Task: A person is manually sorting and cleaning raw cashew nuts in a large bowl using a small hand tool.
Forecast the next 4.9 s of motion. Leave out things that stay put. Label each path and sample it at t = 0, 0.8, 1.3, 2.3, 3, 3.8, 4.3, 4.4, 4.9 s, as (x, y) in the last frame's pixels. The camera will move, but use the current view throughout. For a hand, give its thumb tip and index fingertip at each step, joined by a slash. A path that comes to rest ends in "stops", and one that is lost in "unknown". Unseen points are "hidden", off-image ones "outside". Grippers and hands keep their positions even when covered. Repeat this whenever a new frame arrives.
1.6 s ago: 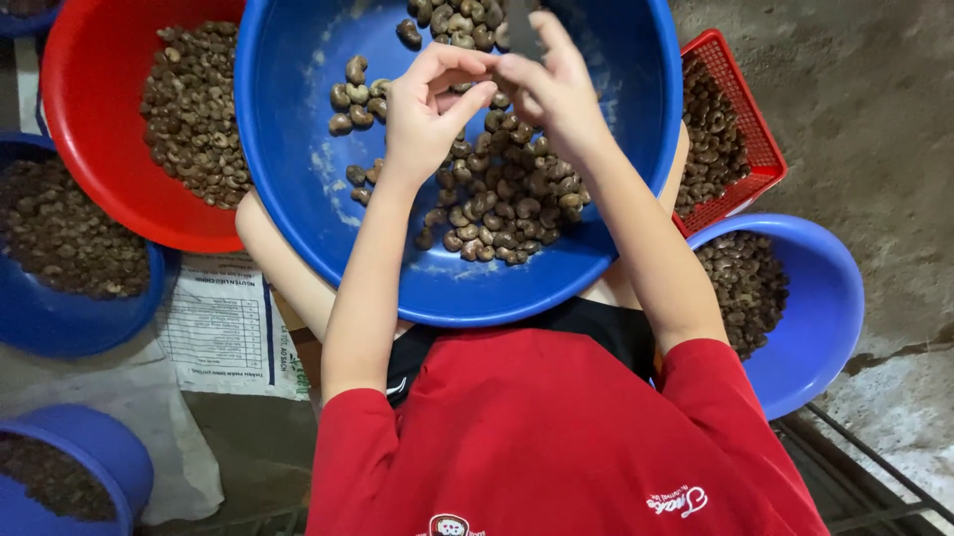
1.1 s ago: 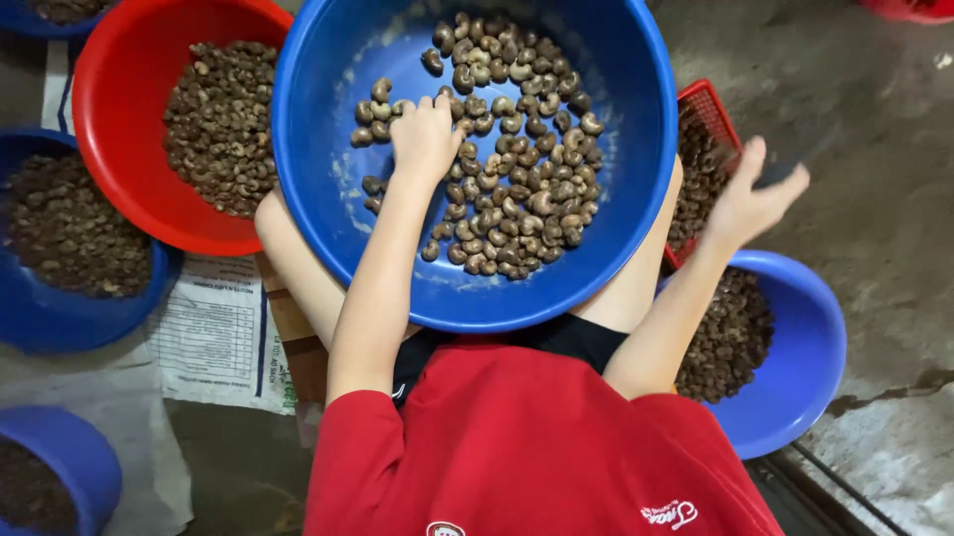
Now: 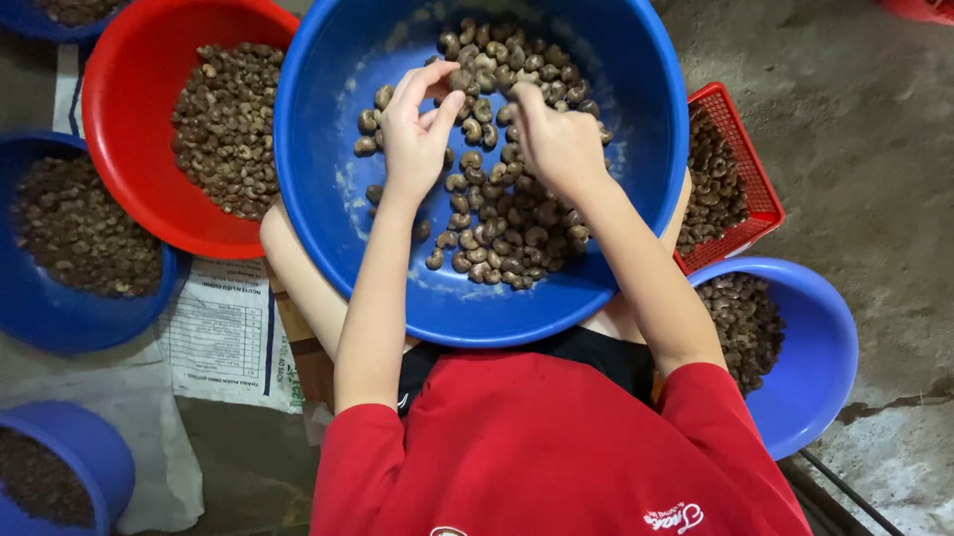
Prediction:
small dark-bladed knife: (507, 85) (503, 93) (517, 75) (505, 111) (496, 111) (520, 79) (510, 91) (498, 104) (518, 78)
dark brown cashew nut: (461, 79) (464, 86) (494, 97) (479, 107) (479, 116) (479, 100) (467, 100) (465, 101) (495, 111)
left hand: (459, 97)/(456, 66) (463, 102)/(461, 75) (500, 119)/(503, 97) (482, 126)/(488, 118) (479, 127)/(473, 101) (480, 118)/(478, 91) (467, 118)/(467, 83) (466, 117)/(464, 83) (503, 137)/(500, 98)
right hand: (515, 106)/(523, 90) (516, 115)/(530, 102) (511, 108)/(508, 76) (518, 130)/(521, 98) (514, 130)/(515, 95) (529, 111)/(531, 76) (529, 116)/(528, 85) (518, 128)/(518, 94) (512, 118)/(521, 68)

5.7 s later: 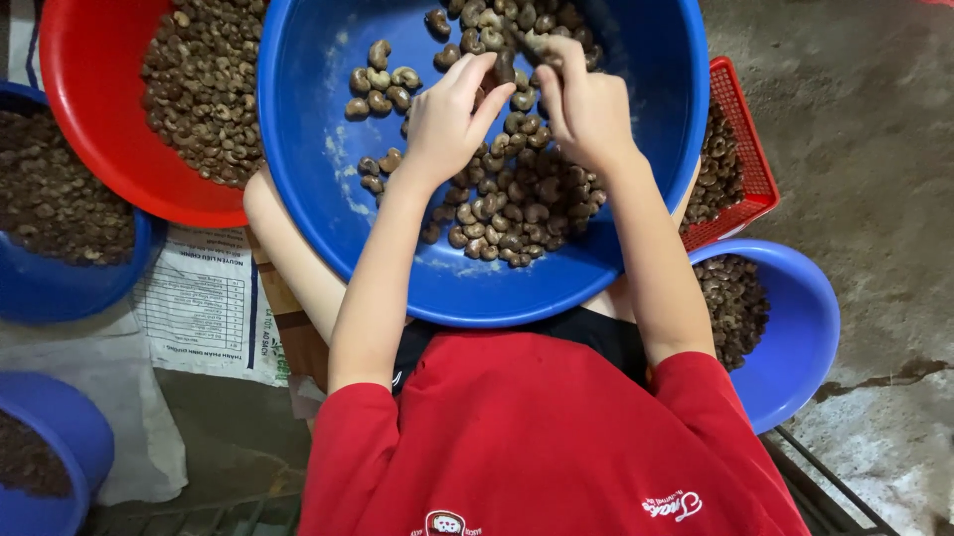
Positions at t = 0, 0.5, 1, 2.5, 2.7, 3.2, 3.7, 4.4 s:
small dark-bladed knife: (528, 48) (558, 47) (875, 169) (537, 31) (539, 40) (542, 53) (564, 40) (533, 47)
dark brown cashew nut: (504, 67) (531, 95) hidden hidden hidden hidden hidden hidden
pale brown cashew nut: hidden hidden hidden (503, 48) (500, 51) (507, 56) (539, 73) (486, 29)
left hand: (508, 86)/(494, 55) (548, 116)/(539, 89) (417, 82)/(409, 60) (491, 60)/(500, 28) (489, 63)/(497, 29) (500, 71)/(505, 37) (525, 95)/(532, 68) (489, 51)/(481, 15)
right hand: (546, 73)/(550, 37) (548, 82)/(559, 34) (861, 157)/(876, 166) (551, 59)/(564, 45) (551, 62)/(564, 47) (555, 76)/(561, 51) (539, 88)/(565, 25) (543, 72)/(549, 31)

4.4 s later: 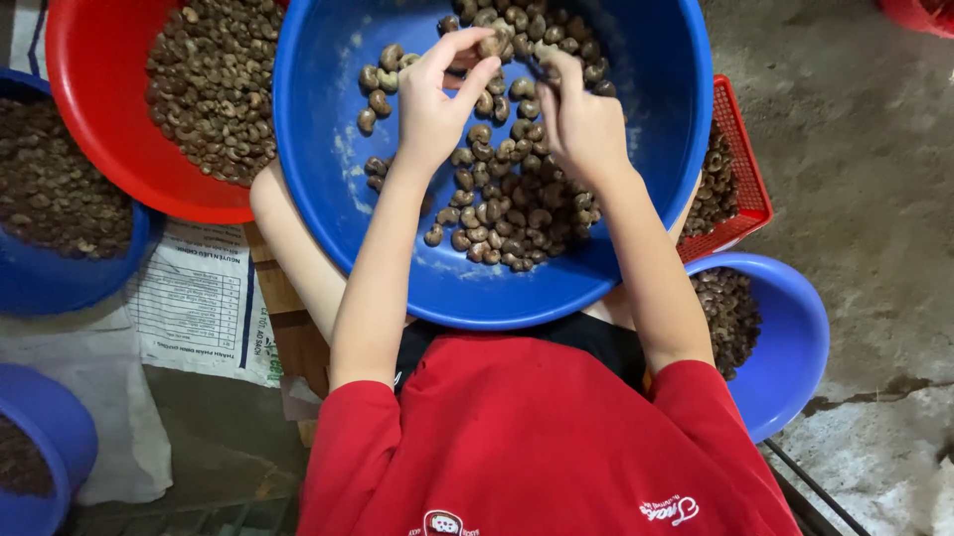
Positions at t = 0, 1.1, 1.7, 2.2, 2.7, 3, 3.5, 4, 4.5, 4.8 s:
small dark-bladed knife: (537, 64) (530, 75) (543, 43) (848, 96) (776, 90) (545, 51) (534, 69) (537, 80) (534, 82) (578, 61)
pale brown cashew nut: (493, 45) (492, 53) (517, 70) hidden hidden hidden hidden hidden hidden hidden
brown cashew nut: hidden hidden hidden hidden hidden (501, 61) (508, 65) (513, 71) (513, 79) (535, 96)
left hand: (496, 66)/(490, 31) (492, 68)/(489, 49) (512, 94)/(512, 67) (482, 90)/(483, 54) (439, 94)/(438, 89) (502, 78)/(508, 45) (504, 80)/(508, 58) (507, 80)/(514, 59) (521, 95)/(503, 75) (534, 110)/(518, 92)
right hand: (545, 88)/(552, 50) (541, 96)/(553, 69) (556, 74)/(548, 63) (786, 101)/(804, 90) (750, 96)/(748, 100) (560, 78)/(568, 72) (549, 93)/(558, 79) (551, 100)/(557, 85) (549, 107)/(552, 87) (553, 87)/(553, 71)

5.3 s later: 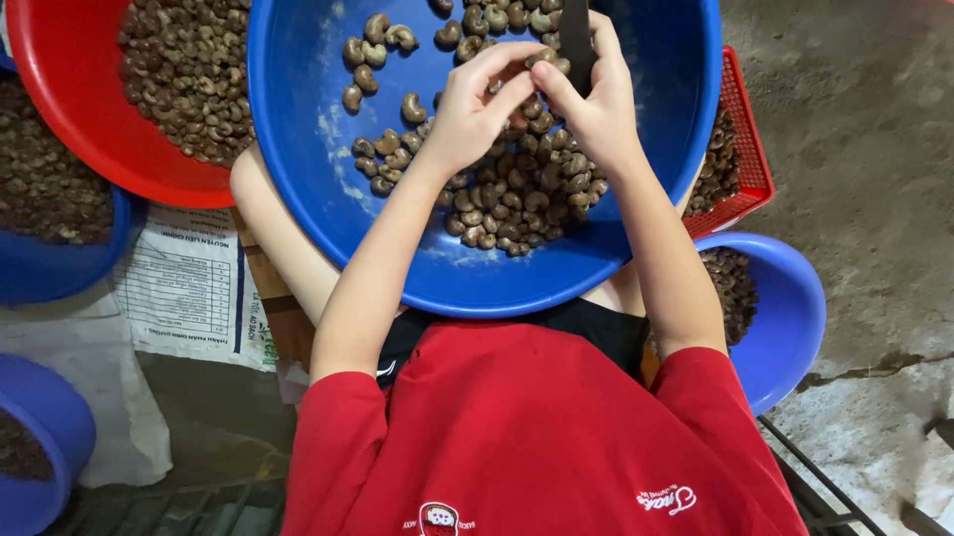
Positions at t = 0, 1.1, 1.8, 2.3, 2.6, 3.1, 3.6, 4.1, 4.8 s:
small dark-bladed knife: (575, 33) (549, 38) (867, 77) (807, 72) (556, 2) (538, 46) (543, 38) (539, 34) (527, 6)
brown cashew nut: (546, 63) (492, 27) hidden hidden hidden hidden hidden hidden hidden
left hand: (533, 79)/(546, 50) (497, 44)/(492, 12) (523, 108)/(533, 89) (509, 111)/(507, 124) (495, 45)/(496, 9) (486, 55)/(479, 31) (486, 51)/(481, 31) (487, 45)/(491, 17) (501, 47)/(479, 16)
right hand: (540, 71)/(560, 22) (555, 65)/(561, 26) (808, 73)/(833, 61) (753, 78)/(780, 57) (564, 38)/(570, 14) (542, 73)/(547, 46) (549, 64)/(560, 36) (549, 60)/(558, 38) (543, 43)/(554, 15)

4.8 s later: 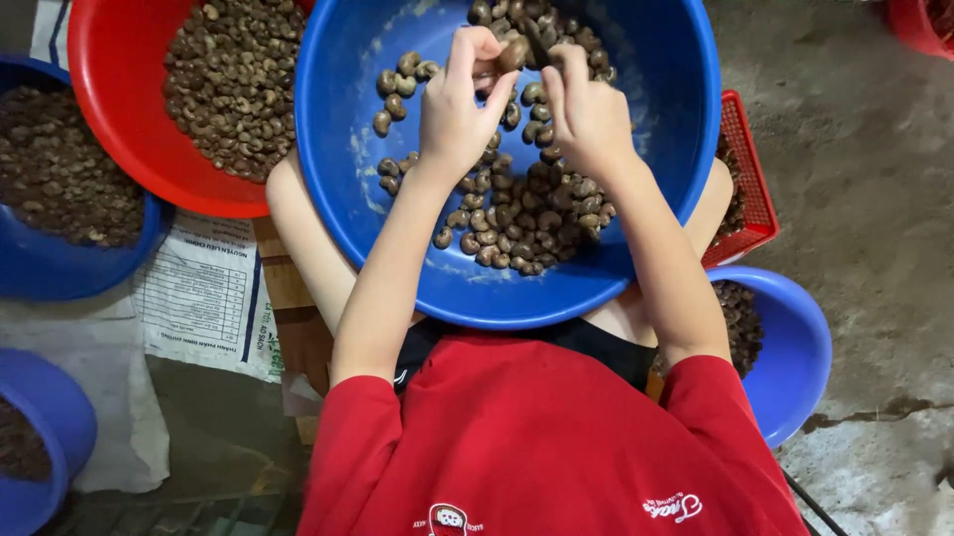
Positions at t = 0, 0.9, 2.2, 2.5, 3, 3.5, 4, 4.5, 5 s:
small dark-bladed knife: (537, 43) (579, 45) (573, 44) (590, 49) (866, 181) (661, 36) (523, 43) (541, 37) (545, 31)
tan cashew nut: (511, 55) (540, 75) (525, 74) (559, 92) hidden hidden hidden hidden hidden
large tan cashew nut: hidden hidden hidden hidden hidden (554, 68) (491, 30) (501, 42) (503, 36)
left hand: (512, 76)/(495, 48) (552, 101)/(551, 57) (530, 94)/(530, 73) (566, 113)/(565, 75) (543, 193)/(574, 185) (550, 61)/(565, 61) (496, 42)/(498, 24) (508, 57)/(497, 27) (504, 50)/(500, 26)
right hand: (549, 75)/(560, 51) (551, 73)/(579, 17) (575, 59)/(579, 33) (573, 66)/(583, 23) (847, 177)/(840, 184) (660, 84)/(659, 68) (544, 69)/(556, 47) (557, 68)/(572, 41) (562, 63)/(572, 44)

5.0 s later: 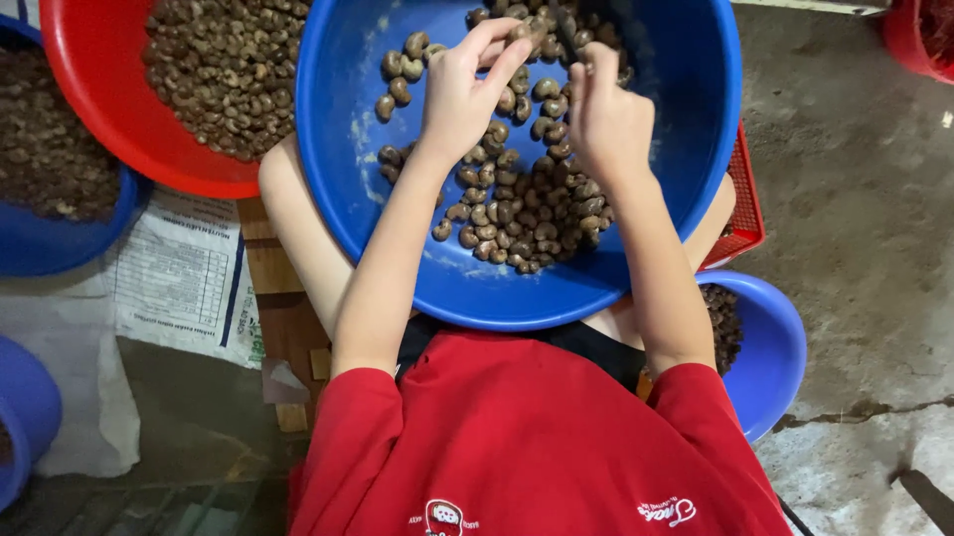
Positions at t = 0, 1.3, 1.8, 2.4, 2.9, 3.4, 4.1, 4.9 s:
small dark-bladed knife: (566, 33) (606, 43) (568, 40) (591, 39) (591, 43) (613, 45) (593, 39) (586, 59)
large tan cashew nut: (525, 34) (566, 61) (540, 28) (544, 40) (549, 42) (575, 88) (556, 45) (543, 58)
left hand: (525, 50)/(522, 24) (552, 75)/(567, 55) (535, 48)/(541, 24) (537, 65)/(545, 38) (542, 67)/(546, 34) (573, 106)/(578, 79) (555, 58)/(554, 84) (527, 66)/(539, 85)
right hand: (580, 67)/(593, 48) (582, 58)/(612, 17) (583, 71)/(596, 41) (598, 68)/(610, 41) (593, 79)/(610, 47) (601, 74)/(613, 37) (597, 78)/(603, 53) (588, 82)/(596, 53)

